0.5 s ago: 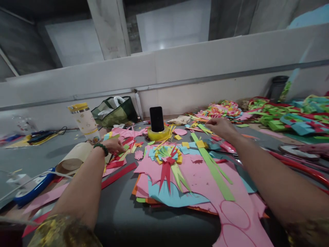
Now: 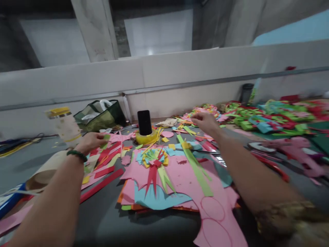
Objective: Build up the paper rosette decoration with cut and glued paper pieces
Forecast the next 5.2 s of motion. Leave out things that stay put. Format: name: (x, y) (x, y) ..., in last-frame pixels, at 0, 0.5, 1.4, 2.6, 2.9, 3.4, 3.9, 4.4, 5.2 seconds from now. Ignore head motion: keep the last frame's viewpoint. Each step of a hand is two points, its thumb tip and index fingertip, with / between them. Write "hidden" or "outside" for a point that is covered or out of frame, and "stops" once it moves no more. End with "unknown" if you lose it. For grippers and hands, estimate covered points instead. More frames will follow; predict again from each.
large scissors with yellow and red handles: (260, 158) (253, 161) (246, 163) (205, 167) (214, 161) (263, 171) (263, 161) (262, 150) (281, 172)
long light green paper strip: (195, 165) (195, 165) (195, 165) (195, 165) (192, 157) (184, 163) (198, 133) (210, 161) (187, 196)
short green paper scrap: hidden (134, 132) (158, 153) hidden hidden hidden hidden hidden (162, 242)

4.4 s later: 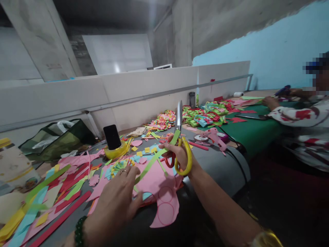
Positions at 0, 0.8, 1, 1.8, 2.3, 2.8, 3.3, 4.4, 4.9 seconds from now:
large scissors with yellow and red handles: (179, 141) (174, 153) (178, 159) (191, 185) (197, 172) (219, 171) (218, 158) (136, 146) (139, 153)
long light green paper strip: (157, 156) (134, 187) (120, 190) (132, 196) (137, 181) (149, 185) stops
tiny green paper piece: hidden hidden hidden (157, 152) hidden hidden hidden (125, 150) (116, 148)
left hand: (139, 186)/(141, 173) (158, 164)/(152, 174) (145, 154)/(143, 164) (153, 160)/(152, 175) (138, 138)/(140, 140) (160, 164)/(156, 165) (156, 160)/(157, 165) (126, 151)/(127, 152) (115, 149)/(115, 149)
right hand: (163, 143)/(168, 139) (159, 162)/(164, 150) unknown

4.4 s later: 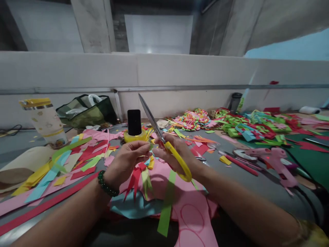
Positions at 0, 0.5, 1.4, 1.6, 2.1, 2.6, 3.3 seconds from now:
large scissors with yellow and red handles: (166, 143) (165, 153) (163, 154) (163, 154) (168, 151) (168, 159) (217, 150)
tiny green paper piece: (150, 143) (140, 138) (139, 138) (139, 138) (138, 136) (142, 140) (144, 144)
left hand: (152, 145)/(152, 147) (139, 139)/(139, 138) (138, 140)/(139, 139) (137, 139)/(138, 139) (136, 139)/(136, 138) (142, 141)/(143, 141) (142, 148)/(141, 145)
right hand: (152, 152)/(156, 145) (158, 157)/(160, 158) (159, 162)/(159, 162) (159, 162)/(160, 162) (162, 165)/(168, 157) (158, 171)/(168, 163) (207, 151)/(213, 151)

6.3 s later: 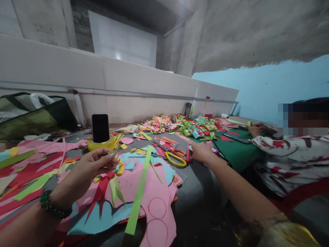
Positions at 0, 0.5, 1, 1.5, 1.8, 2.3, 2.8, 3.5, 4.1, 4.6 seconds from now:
tiny green paper piece: (112, 152) (111, 148) (110, 145) (114, 147) (114, 147) (114, 147) (114, 147) (112, 147) (113, 149) (113, 150)
small metal thread snips: hidden (158, 114) (118, 142) (119, 145) (118, 146) stops
left hand: (119, 154)/(114, 156) (113, 146)/(110, 150) (114, 145)/(111, 146) (118, 147)/(115, 149) (118, 147)/(114, 149) (118, 147)/(114, 149) (118, 147)/(114, 149) (118, 148)/(114, 152) (120, 151)/(116, 154) (118, 150)/(116, 155)

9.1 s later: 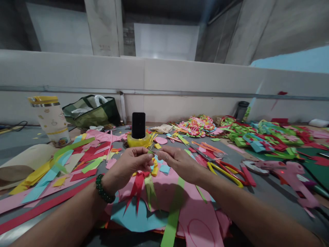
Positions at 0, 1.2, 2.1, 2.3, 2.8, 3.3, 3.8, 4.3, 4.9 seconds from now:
tiny green paper piece: (152, 153) (152, 153) (152, 153) (152, 153) (152, 153) (153, 155) (153, 155) (154, 157) (154, 159)
small metal thread snips: (155, 152) (156, 152) (155, 152) (155, 152) (155, 152) (156, 153) (156, 154) (165, 141) (163, 156)
left hand: (158, 155)/(153, 159) (158, 156)/(152, 158) (155, 156)/(152, 161) (155, 155)/(152, 160) (154, 155)/(152, 161) (156, 157)/(152, 162) (157, 157)/(152, 163) (156, 156)/(155, 161) (158, 165)/(158, 169)
right hand: (157, 151)/(164, 162) (156, 151)/(163, 162) (157, 151)/(163, 162) (157, 151)/(165, 162) (157, 151)/(166, 162) (157, 152)/(162, 162) (157, 152)/(161, 162) (160, 148)/(163, 153) (156, 162)/(158, 164)

